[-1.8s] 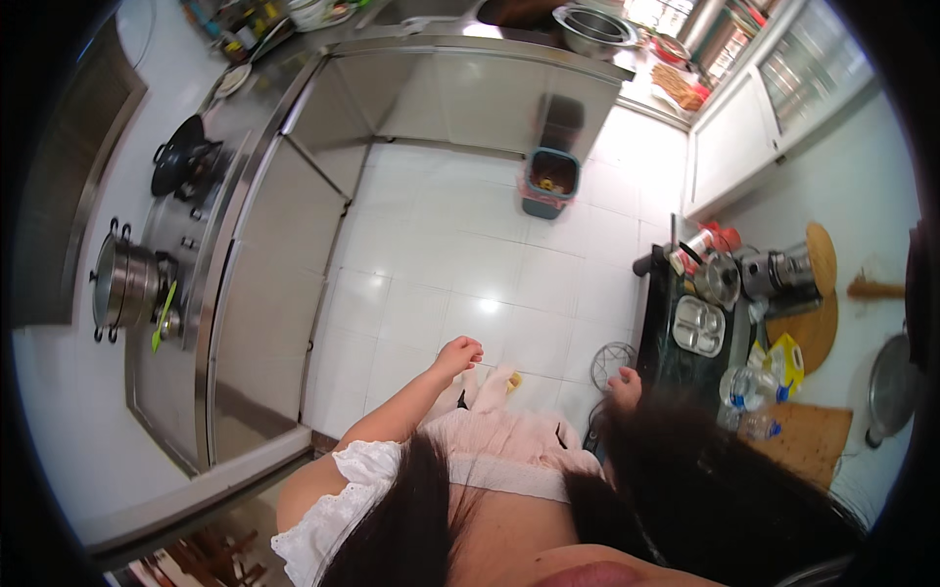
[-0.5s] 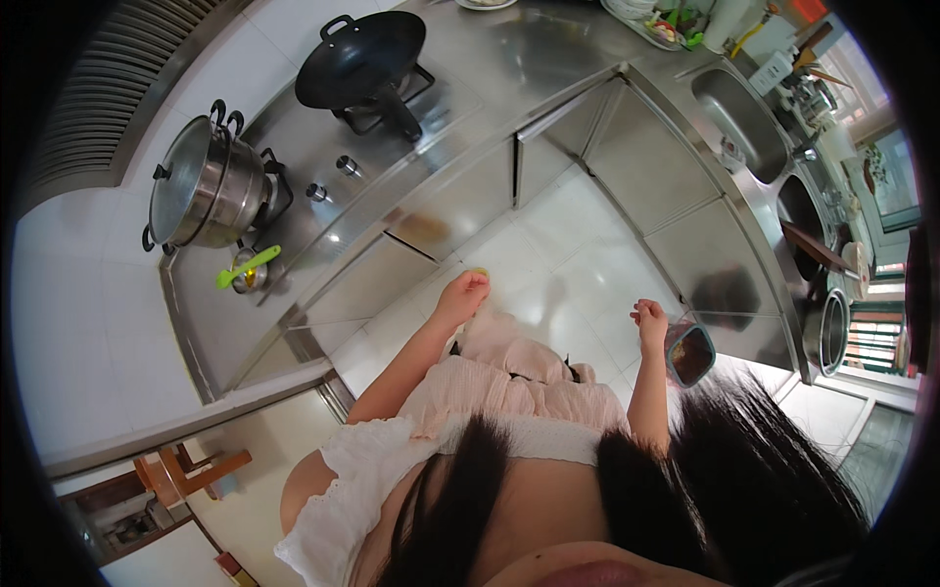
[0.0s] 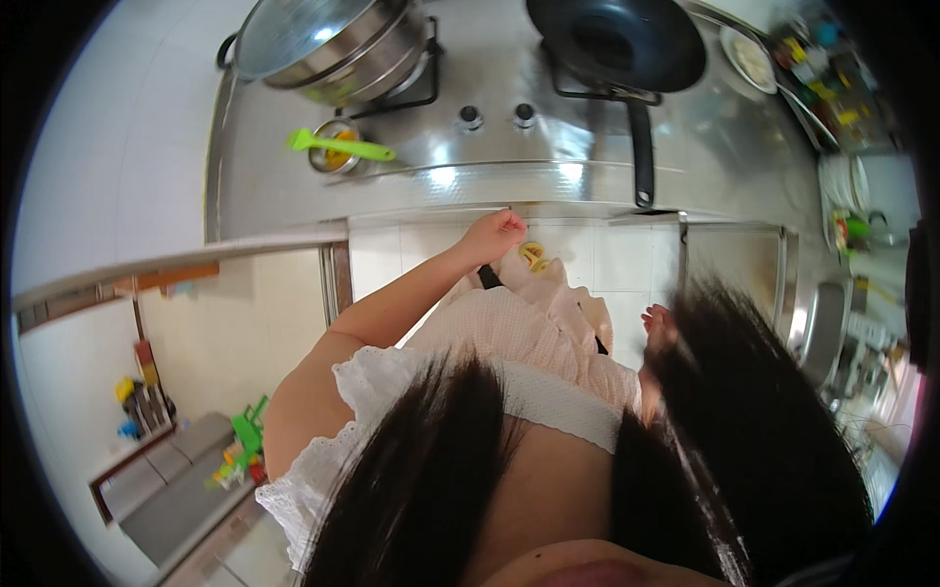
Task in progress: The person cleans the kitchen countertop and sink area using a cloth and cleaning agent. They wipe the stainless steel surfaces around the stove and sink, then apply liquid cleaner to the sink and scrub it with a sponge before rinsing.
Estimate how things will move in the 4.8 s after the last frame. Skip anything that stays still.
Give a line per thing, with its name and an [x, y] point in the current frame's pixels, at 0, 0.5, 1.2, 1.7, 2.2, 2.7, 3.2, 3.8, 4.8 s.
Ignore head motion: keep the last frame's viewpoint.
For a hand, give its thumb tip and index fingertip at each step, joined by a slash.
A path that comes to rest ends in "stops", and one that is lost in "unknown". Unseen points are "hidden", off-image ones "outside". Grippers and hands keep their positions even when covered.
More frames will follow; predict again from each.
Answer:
small steel bowl of oil: [336, 147] [336, 147] [335, 151] [272, 150] [234, 122] [239, 82] [234, 83] [235, 99] hidden
green silicone brush: [341, 145] [341, 145] [337, 150] [274, 146] [231, 117] [232, 80] [229, 78] [234, 94] [216, 108]
left hand: [519, 233]/[520, 230] [338, 204]/[336, 206] [328, 176]/[325, 178] [272, 176]/[272, 179] [243, 137]/[248, 140] [250, 93]/[253, 97] [250, 93]/[250, 104] [253, 95]/[255, 95] [431, 163]/[435, 163]
right hand: [656, 308]/[652, 306] [647, 249]/[644, 248] [622, 252]/[620, 249] [610, 240]/[611, 239] [610, 250]/[614, 259] [621, 253]/[622, 263] [625, 251]/[625, 263] [625, 250]/[624, 263] [594, 239]/[595, 236]

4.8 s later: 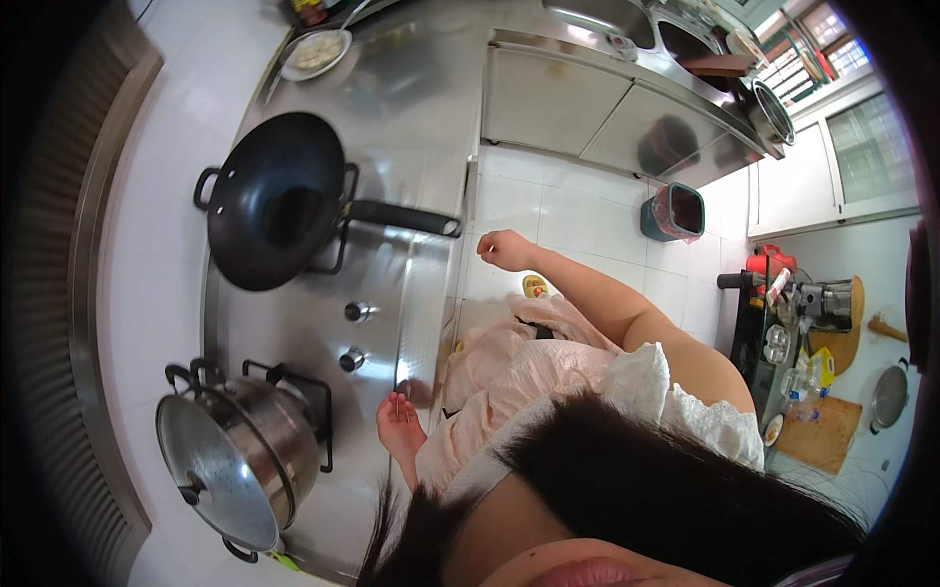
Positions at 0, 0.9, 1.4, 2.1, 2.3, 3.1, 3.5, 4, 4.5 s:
gray cleaning cloth: [623, 47] [610, 40] [501, 324] [361, 541] [362, 556] outside outside outside [281, 537]
left hand: [385, 402]/[386, 397] [492, 319]/[490, 316] [458, 421]/[457, 416] [411, 535]/[405, 532] [394, 571]/[388, 574] [393, 571]/[376, 577] [390, 570]/[374, 574] [393, 567]/[376, 571] [389, 561]/[366, 567]
right hand: [483, 257]/[480, 254] [612, 57]/[611, 57] [549, 244]/[546, 239] [373, 452]/[349, 429] [382, 471]/[356, 452] [380, 554]/[360, 548] [395, 556]/[387, 557] [369, 523]/[352, 511] [289, 481]/[277, 467]

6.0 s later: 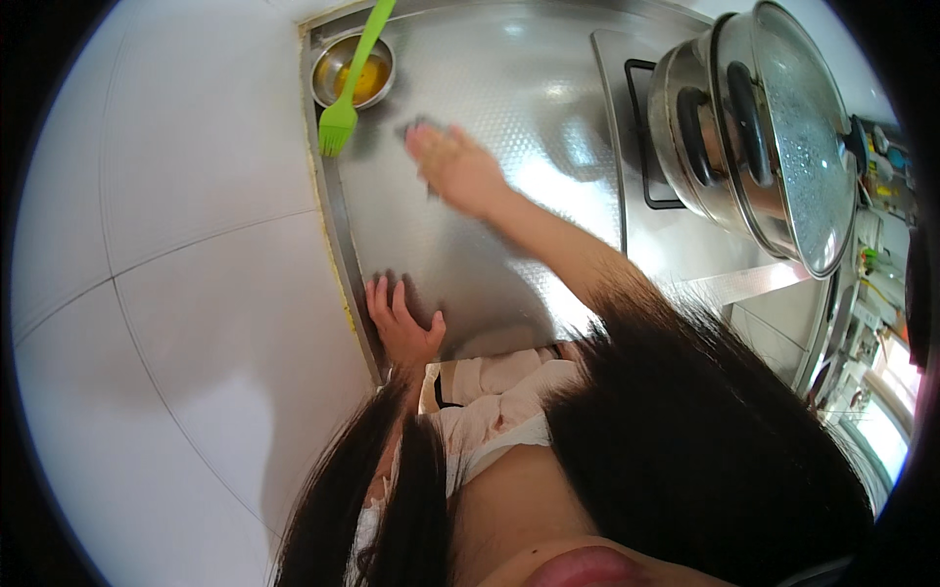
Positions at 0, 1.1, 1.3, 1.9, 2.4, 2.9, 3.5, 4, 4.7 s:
gray cleaning cloth: [430, 147] [540, 56] [533, 180] [643, 244] [634, 238] [714, 254] [718, 253] [793, 239] [783, 229]
left hand: [435, 310]/[399, 281] [430, 304]/[397, 275] [424, 300]/[395, 274] [415, 293]/[390, 271] [411, 291]/[389, 269] [565, 281]/[550, 255] [638, 255]/[624, 224] [642, 246]/[626, 204] [652, 253]/[638, 208]
right hand: [424, 169]/[411, 137] [519, 67]/[527, 51] [513, 198]/[519, 167] [628, 252]/[640, 230] [621, 248]/[632, 227] [704, 259]/[711, 245] [711, 269]/[719, 252] [790, 232]/[795, 223] [777, 227]/[782, 215]

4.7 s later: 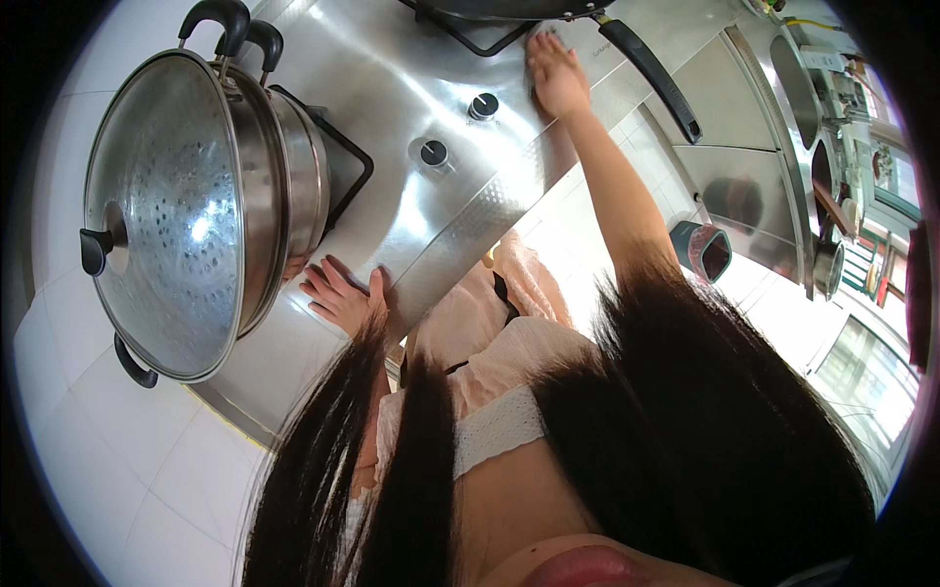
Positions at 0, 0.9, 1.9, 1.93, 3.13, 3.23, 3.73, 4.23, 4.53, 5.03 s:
gray cleaning cloth: [546, 53] [428, 124] [397, 109] [390, 124] [427, 122] [407, 96] [418, 40] [388, 29] [322, 65] [324, 85]
right hand: [532, 62]/[529, 41] [432, 137]/[425, 113] [421, 113]/[384, 118] [415, 124]/[380, 134] [424, 117]/[419, 98] [396, 112]/[390, 88] [414, 70]/[397, 41] [370, 52]/[347, 28] [311, 70]/[286, 66] [297, 99]/[283, 86]

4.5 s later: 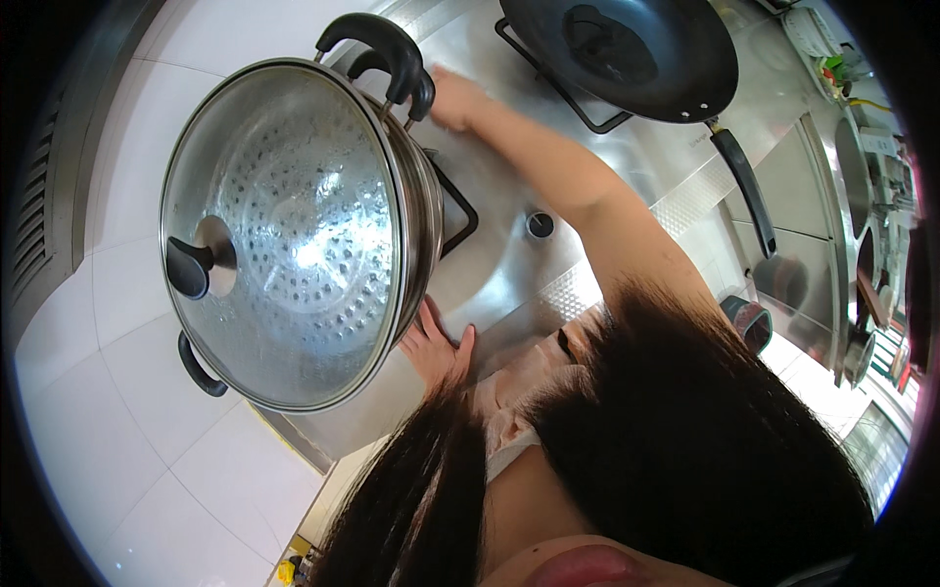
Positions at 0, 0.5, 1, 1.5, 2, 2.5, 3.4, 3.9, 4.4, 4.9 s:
gray cleaning cloth: [445, 94] [446, 116] [464, 41] [514, 48] [463, 81] [643, 150] [493, 196] [423, 290] [395, 310] [405, 344]
left hand: [472, 327]/[419, 300] [477, 328]/[422, 301] [475, 332]/[420, 304] [479, 325]/[425, 297] [477, 325]/[423, 297] [472, 321]/[420, 294] [459, 332]/[411, 308] [390, 399]/[354, 382] [366, 413]/[337, 402] [357, 425]/[333, 414]
right hand: [434, 97]/[408, 85] [417, 123]/[402, 104] [425, 50]/[418, 35] [489, 45]/[498, 26] [457, 95]/[446, 72] [634, 157]/[628, 128] [479, 216]/[476, 186] [409, 303]/[406, 275] [394, 327]/[376, 307] [411, 362]/[386, 347]

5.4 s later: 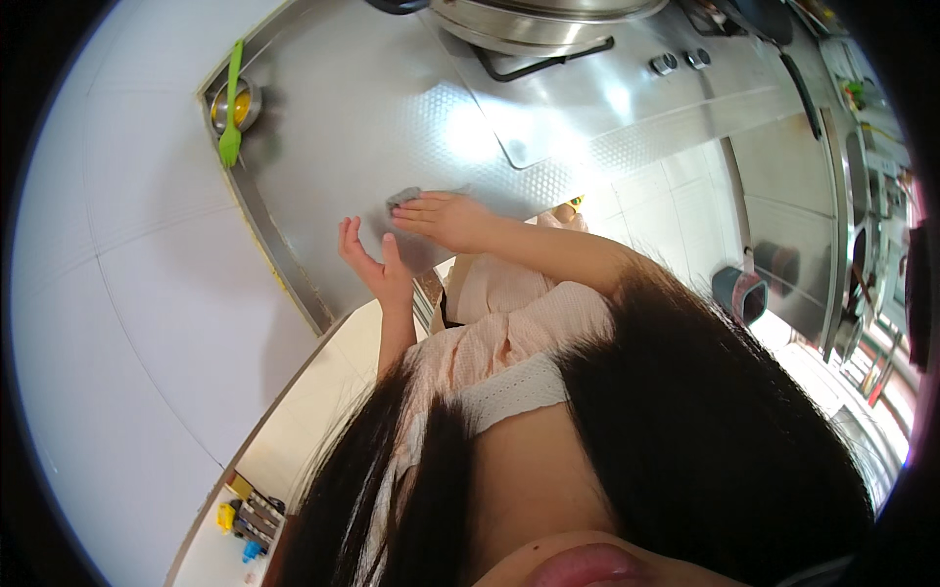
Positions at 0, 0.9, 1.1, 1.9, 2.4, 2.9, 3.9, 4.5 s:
gray cleaning cloth: [411, 204] [636, 109] [636, 106] [745, 71] [766, 71] [739, 17] [757, 52] [786, 64]
black wok: [756, 15] [756, 15] [756, 15] [756, 15] outside outside outside [801, 5]
left hand: [385, 237]/[356, 219] [496, 177]/[476, 147] [551, 168]/[534, 137] [762, 90]/[748, 82] [776, 54]/[778, 57] [797, 56]/[795, 55] [806, 70]/[798, 70] [824, 80]/[813, 76]
right hand: [430, 229]/[398, 218] [638, 123]/[635, 100] [621, 124]/[620, 101] [728, 79]/[733, 63] [758, 78]/[755, 63] [728, 21]/[720, 5] [748, 60]/[742, 44] [779, 72]/[769, 59]

